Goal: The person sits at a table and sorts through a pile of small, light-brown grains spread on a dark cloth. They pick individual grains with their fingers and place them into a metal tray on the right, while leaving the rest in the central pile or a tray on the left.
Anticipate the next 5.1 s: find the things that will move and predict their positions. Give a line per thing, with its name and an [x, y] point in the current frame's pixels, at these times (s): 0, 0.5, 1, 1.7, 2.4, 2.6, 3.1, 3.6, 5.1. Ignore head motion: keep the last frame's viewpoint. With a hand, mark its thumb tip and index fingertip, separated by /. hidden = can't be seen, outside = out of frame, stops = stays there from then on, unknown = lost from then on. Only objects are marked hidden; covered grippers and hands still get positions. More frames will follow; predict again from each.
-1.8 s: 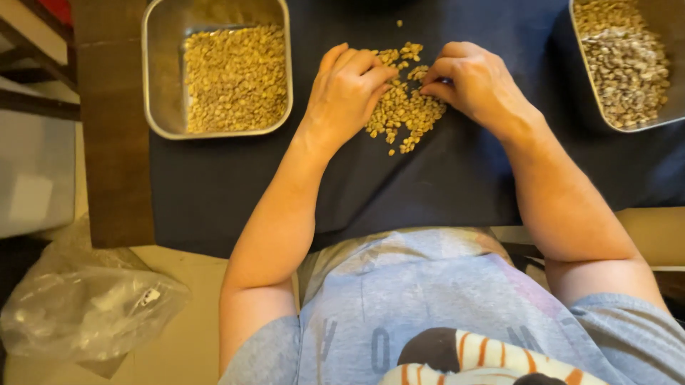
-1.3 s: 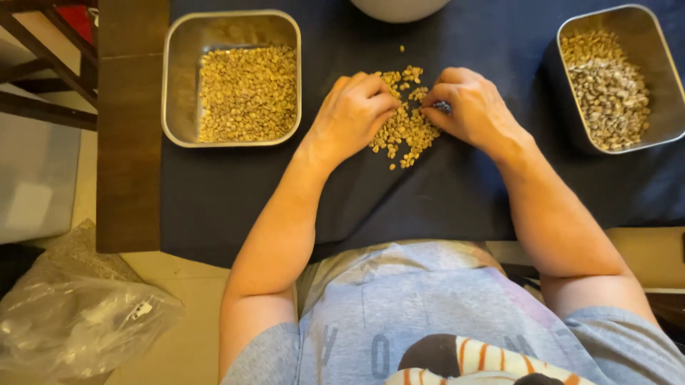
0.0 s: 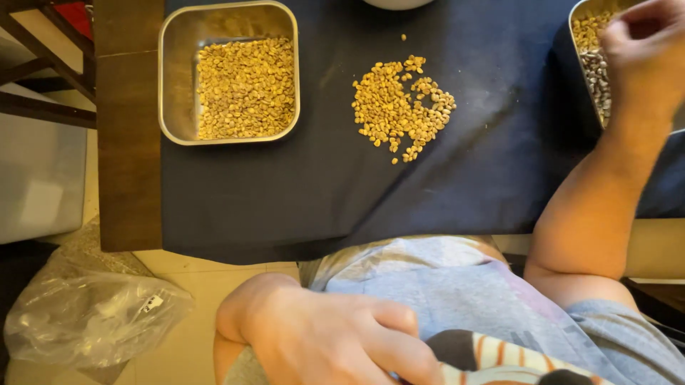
left hand: outside [382, 108]/[382, 110] [388, 112]/[385, 108] [390, 114]/[387, 107] [399, 105]/[392, 104] [407, 99]/[400, 99] [403, 121]/[396, 117] [393, 131]/[391, 125] [398, 125]/[387, 120]
right hand: [613, 29]/[612, 24] [467, 79]/[470, 75] [408, 115]/[407, 114] [411, 114]/[408, 114] [422, 103]/[411, 98] [408, 105]/[410, 93] [501, 44]/[508, 55] [491, 63]/[511, 56] [408, 124]/[407, 122]

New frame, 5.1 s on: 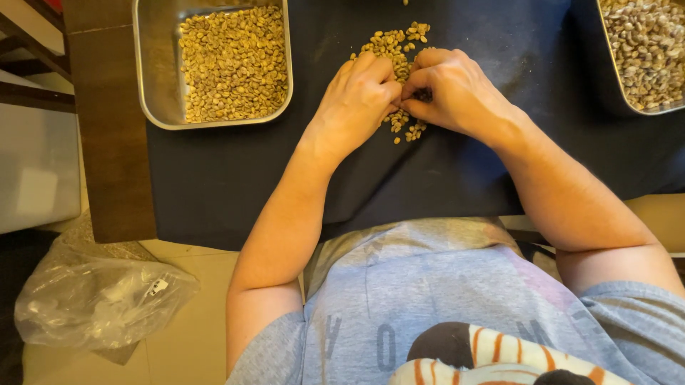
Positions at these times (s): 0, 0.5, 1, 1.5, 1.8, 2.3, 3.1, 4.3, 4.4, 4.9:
left hand: [396, 103]/[384, 98] [389, 68]/[384, 65] [405, 68]/[395, 65] [378, 57]/[380, 51] [358, 56]/[369, 45] [362, 63]/[372, 52] [366, 69]/[369, 52] [367, 70]/[371, 53] [364, 69]/[368, 51] [362, 72]/[364, 56]
right hand: [407, 101]/[406, 99] [417, 68]/[417, 69] [404, 72]/[410, 65] [507, 2]/[500, 1] outside outside [411, 78]/[407, 63] outside outside outside

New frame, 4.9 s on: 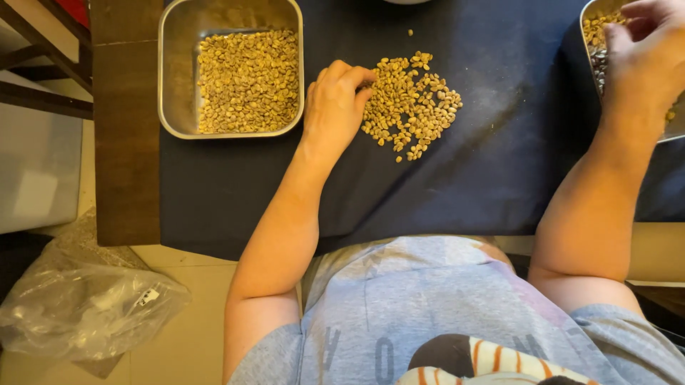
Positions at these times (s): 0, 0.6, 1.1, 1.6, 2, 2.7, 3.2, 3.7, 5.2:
left hand: [369, 95]/[373, 80] [372, 99]/[373, 82] [375, 98]/[379, 83] [383, 102]/[403, 88] [397, 118]/[407, 112] [377, 103]/[390, 106] [385, 105]/[398, 103] [390, 105]/[403, 98] [390, 110]/[393, 108]
right hand: [608, 25]/[623, 12] [449, 84]/[446, 66] [428, 68]/[413, 46] [439, 89]/[415, 86] [429, 96]/[425, 85] [416, 101]/[417, 99] [411, 101]/[411, 96] stops

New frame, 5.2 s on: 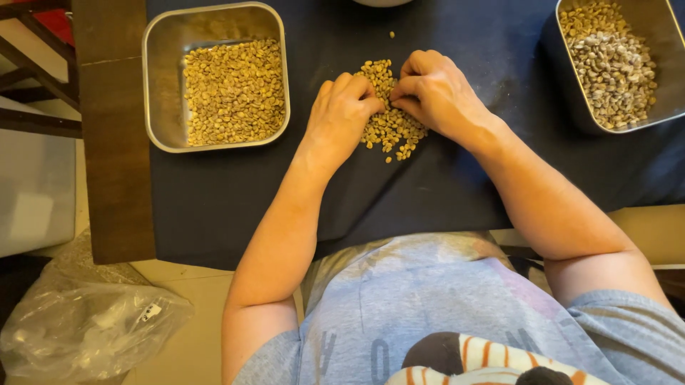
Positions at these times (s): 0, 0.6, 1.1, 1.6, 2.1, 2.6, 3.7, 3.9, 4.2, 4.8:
left hand: [376, 112]/[379, 110] [387, 101]/[378, 106] [384, 95]/[380, 101] [391, 96]/[387, 95] [386, 97]/[380, 98] [374, 89]/[369, 89] [382, 89]/[375, 90] [386, 90]/[379, 92] [386, 92]/[378, 95] [389, 96]/[382, 98]
right hand: [394, 99]/[394, 98] [402, 101]/[402, 99] [403, 100]/[402, 101] [494, 51]/[489, 46] [509, 35]/[512, 30] [551, 60]/[536, 56] [566, 21]/[582, 0] [424, 87]/[418, 65] [394, 98]/[398, 79] [397, 105]/[393, 73]

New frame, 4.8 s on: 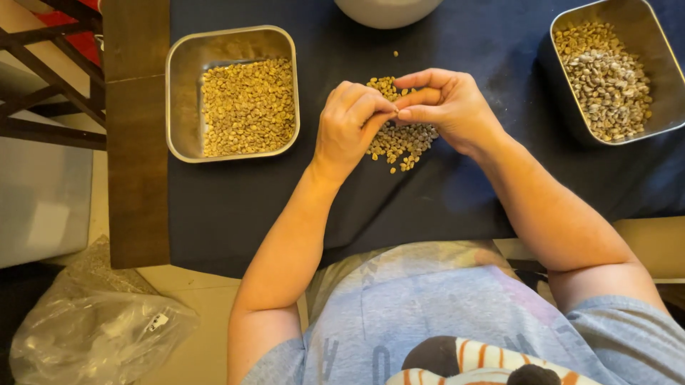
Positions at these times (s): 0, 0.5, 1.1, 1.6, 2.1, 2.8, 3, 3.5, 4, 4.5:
left hand: [394, 106]/[388, 109] [394, 109]/[389, 112] [395, 110]/[392, 109] [396, 117]/[390, 114] [369, 121]/[372, 115] [365, 127]/[368, 125] [364, 130]/[367, 128] [370, 127]/[369, 124] [377, 129]/[375, 126] [380, 133]/[373, 128]
right hand: [402, 115]/[398, 86] [402, 121]/[395, 87] [404, 112]/[395, 85] [397, 122]/[394, 98] [586, 30]/[618, 24] [382, 143]/[383, 141] [380, 139]/[383, 139] [408, 113]/[408, 114] [588, 36]/[610, 40] [395, 125]/[397, 124]

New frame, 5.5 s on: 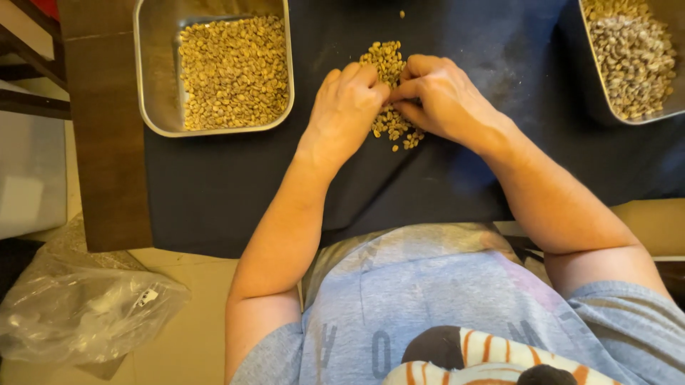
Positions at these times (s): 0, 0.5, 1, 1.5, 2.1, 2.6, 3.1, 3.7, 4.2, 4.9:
left hand: [377, 97]/[371, 102] [382, 98]/[375, 104] [383, 98]/[375, 101] [384, 98]/[373, 96] [389, 86]/[381, 82] [385, 86]/[384, 80] [380, 99]/[388, 95] [380, 97]/[391, 90] [403, 82]/[397, 85] [403, 73]/[396, 70]
right hand: [397, 104]/[390, 103] [391, 101]/[394, 103] [395, 109]/[400, 104] [393, 103]/[403, 101] [396, 79]/[395, 75] [449, 51]/[443, 50] outside [410, 109]/[409, 104] [412, 106]/[414, 111] [608, 7]/[627, 4]

